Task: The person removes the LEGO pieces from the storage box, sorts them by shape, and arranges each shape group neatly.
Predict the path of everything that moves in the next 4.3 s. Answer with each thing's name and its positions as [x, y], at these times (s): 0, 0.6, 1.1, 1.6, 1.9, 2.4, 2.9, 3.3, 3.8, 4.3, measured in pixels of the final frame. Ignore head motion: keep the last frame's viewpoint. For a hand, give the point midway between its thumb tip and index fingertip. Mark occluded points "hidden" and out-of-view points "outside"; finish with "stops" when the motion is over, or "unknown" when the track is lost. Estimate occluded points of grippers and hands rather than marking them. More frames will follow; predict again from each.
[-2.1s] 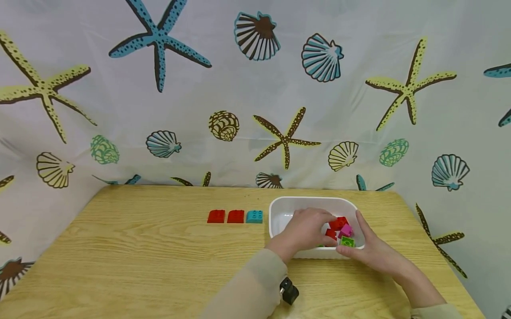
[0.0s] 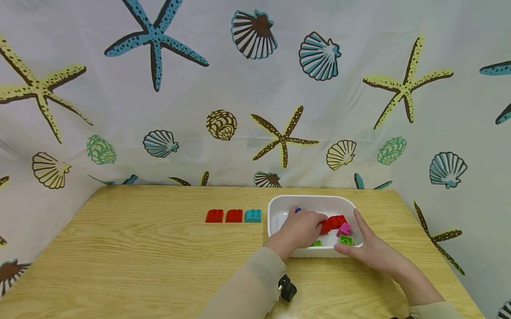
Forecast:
red curved LEGO brick: [324, 227] [321, 227] [321, 227] [319, 220] [315, 215] [300, 210] [281, 206] [259, 202] [233, 194] [211, 197]
left hand: [303, 217] [301, 221] [300, 219] [299, 214] [296, 210] [284, 206] [266, 201] [247, 198] [222, 190] [202, 193]

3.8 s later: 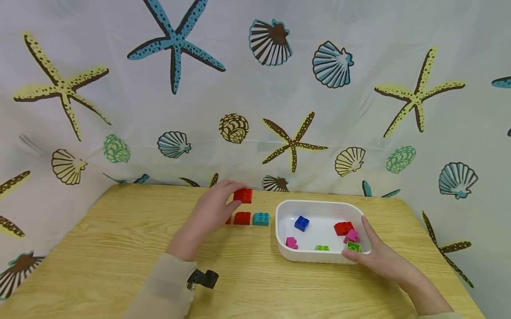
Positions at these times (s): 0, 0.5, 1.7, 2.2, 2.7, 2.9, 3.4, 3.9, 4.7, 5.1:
red curved LEGO brick: [243, 196] [220, 198] [202, 215] stops
left hand: [232, 192] [211, 194] [196, 208] [196, 210] [197, 209] [197, 209] [200, 200] [218, 184] [279, 195] [302, 202]

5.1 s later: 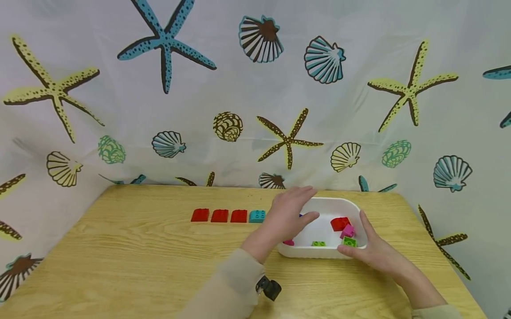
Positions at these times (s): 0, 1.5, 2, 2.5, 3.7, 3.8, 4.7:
red curved LEGO brick: [340, 223] [340, 223] [342, 223] [342, 223] [338, 221] [337, 218] [303, 199]
left hand: [298, 198] [320, 214] [320, 216] [320, 218] [315, 215] [315, 213] [284, 196]

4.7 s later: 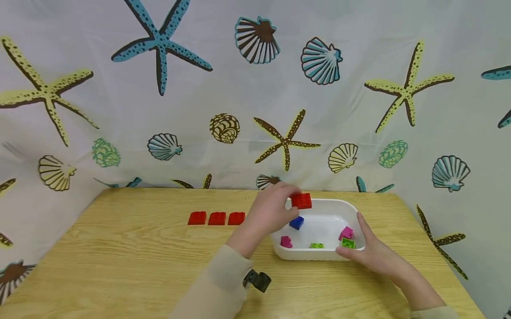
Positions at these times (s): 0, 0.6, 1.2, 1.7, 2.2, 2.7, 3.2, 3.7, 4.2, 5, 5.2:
red curved LEGO brick: [301, 201] [259, 202] [223, 202] [203, 201] [179, 211] [176, 215] stops
left hand: [282, 198] [244, 198] [211, 198] [193, 197] [174, 206] [170, 210] [171, 211] [171, 209] [170, 205] [220, 191] [239, 196]

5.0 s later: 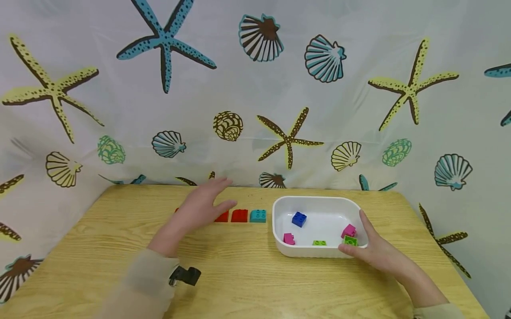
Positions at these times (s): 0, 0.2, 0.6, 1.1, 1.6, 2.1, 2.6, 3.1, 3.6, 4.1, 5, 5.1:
pink square LEGO brick: [289, 238] [289, 238] [289, 238] [289, 238] [289, 238] [289, 238] [290, 236] [293, 232] [296, 226] [285, 214] [261, 219] [261, 223]
left hand: [223, 189] [242, 193] [271, 206] [281, 216] [281, 224] [277, 229] [275, 233] [280, 230] [281, 220] [269, 209] [246, 214] [246, 216]

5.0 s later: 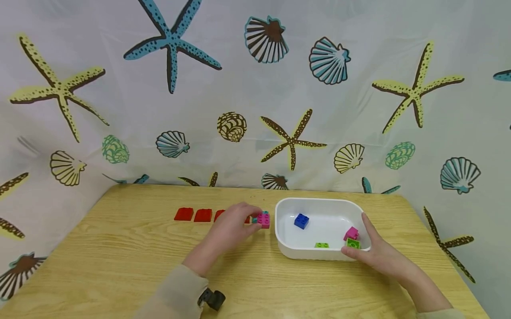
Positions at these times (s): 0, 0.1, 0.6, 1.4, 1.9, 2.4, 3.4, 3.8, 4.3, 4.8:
pink square LEGO brick: [263, 221] [264, 224] [263, 232] stops
left hand: [249, 215] [249, 218] [248, 225] [247, 227] [247, 226] [246, 220] [280, 195] [290, 205] [291, 211] [289, 213]

